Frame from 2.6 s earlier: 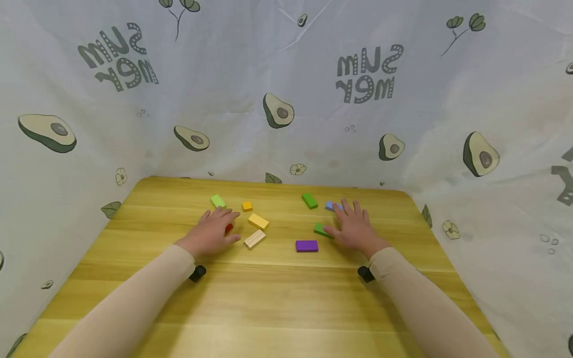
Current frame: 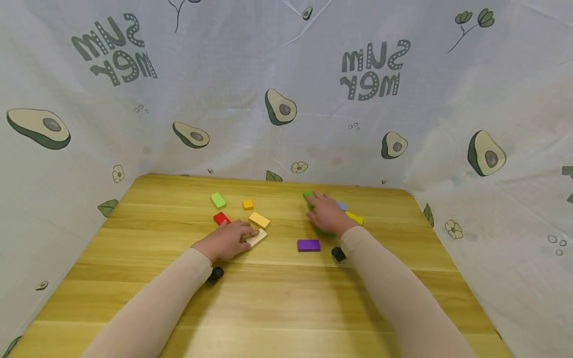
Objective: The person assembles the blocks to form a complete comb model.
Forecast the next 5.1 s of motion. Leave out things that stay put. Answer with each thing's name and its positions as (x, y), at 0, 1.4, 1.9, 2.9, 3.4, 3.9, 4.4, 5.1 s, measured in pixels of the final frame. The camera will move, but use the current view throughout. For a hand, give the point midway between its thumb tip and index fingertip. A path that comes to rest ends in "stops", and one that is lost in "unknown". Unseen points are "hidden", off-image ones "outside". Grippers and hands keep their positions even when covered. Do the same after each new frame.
green rectangular block: (309, 198) (309, 198) (308, 200) (289, 200) stops
right hand: (317, 204) (320, 196) (319, 199) (301, 200) (297, 199) (296, 199) (297, 198) (316, 207)

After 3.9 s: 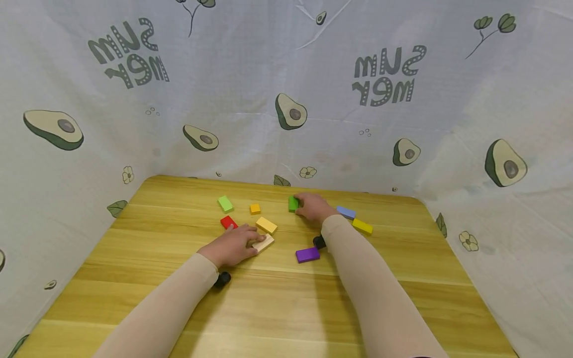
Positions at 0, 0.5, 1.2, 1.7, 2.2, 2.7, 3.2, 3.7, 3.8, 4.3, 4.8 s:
natural wood block: (263, 244) (263, 244) (263, 244) (263, 244) (263, 244) (264, 243) (263, 244) (264, 246) (266, 243) (282, 225) (290, 220)
right hand: (304, 204) (305, 203) (325, 213) (319, 246) (323, 259) stops

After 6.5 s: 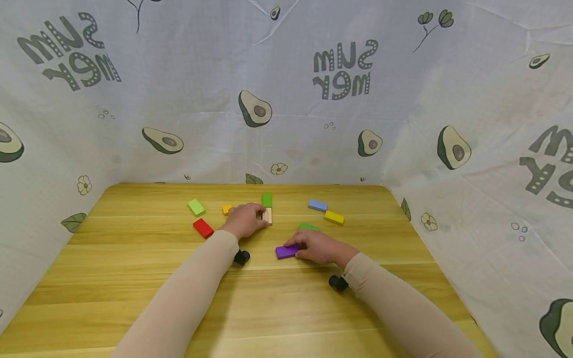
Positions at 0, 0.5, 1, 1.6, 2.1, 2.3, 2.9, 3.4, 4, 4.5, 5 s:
pale orange rectangular block: (240, 224) (240, 224) (240, 224) (240, 224) (240, 224) (240, 224) (241, 224) (240, 225) (242, 226) (255, 229) (262, 234)
left hand: (277, 218) (277, 217) (273, 215) (250, 227) (250, 230) (250, 229) (250, 228) (250, 226) (253, 227) (265, 230) (272, 235)

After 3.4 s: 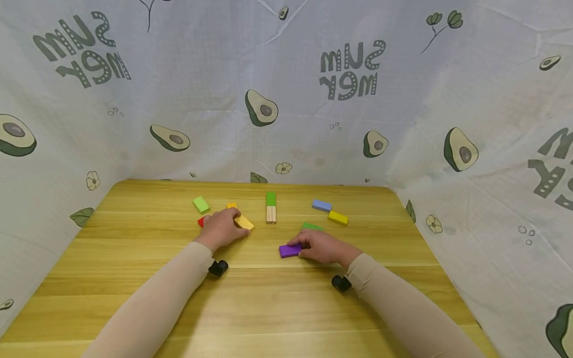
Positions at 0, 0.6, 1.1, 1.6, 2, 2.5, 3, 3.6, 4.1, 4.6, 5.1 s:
pale orange rectangular block: (244, 223) (246, 224) (259, 228) (266, 232) (268, 233) stops
left hand: (254, 224) (257, 225) (269, 229) (276, 234) (277, 235) (280, 235) (280, 234) (281, 233) (273, 226) (246, 209) (241, 210)

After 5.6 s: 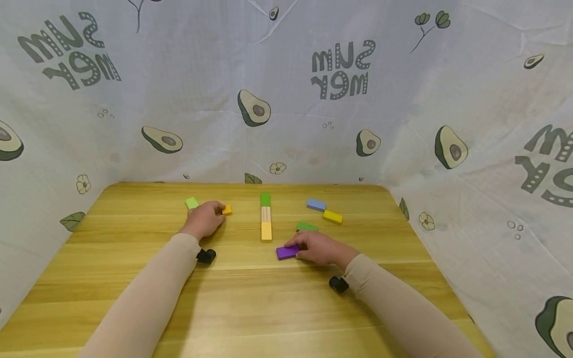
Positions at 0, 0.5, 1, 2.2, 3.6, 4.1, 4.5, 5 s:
small orange square block: (227, 210) (227, 210) (227, 211) (225, 211) (261, 245) (264, 248) stops
left hand: (234, 212) (233, 213) (233, 213) (233, 211) (268, 246) (272, 251) stops

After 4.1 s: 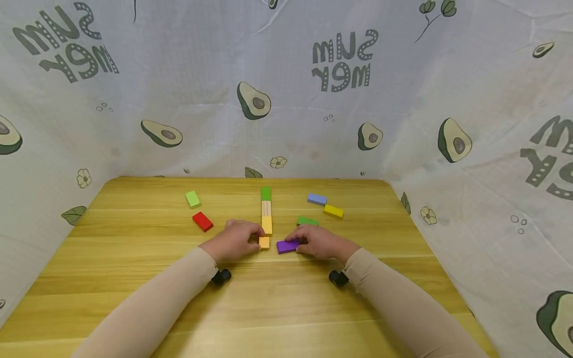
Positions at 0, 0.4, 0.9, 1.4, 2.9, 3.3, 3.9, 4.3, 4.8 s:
left hand: (272, 246) (274, 245) (274, 245) (274, 244) (213, 223) stops

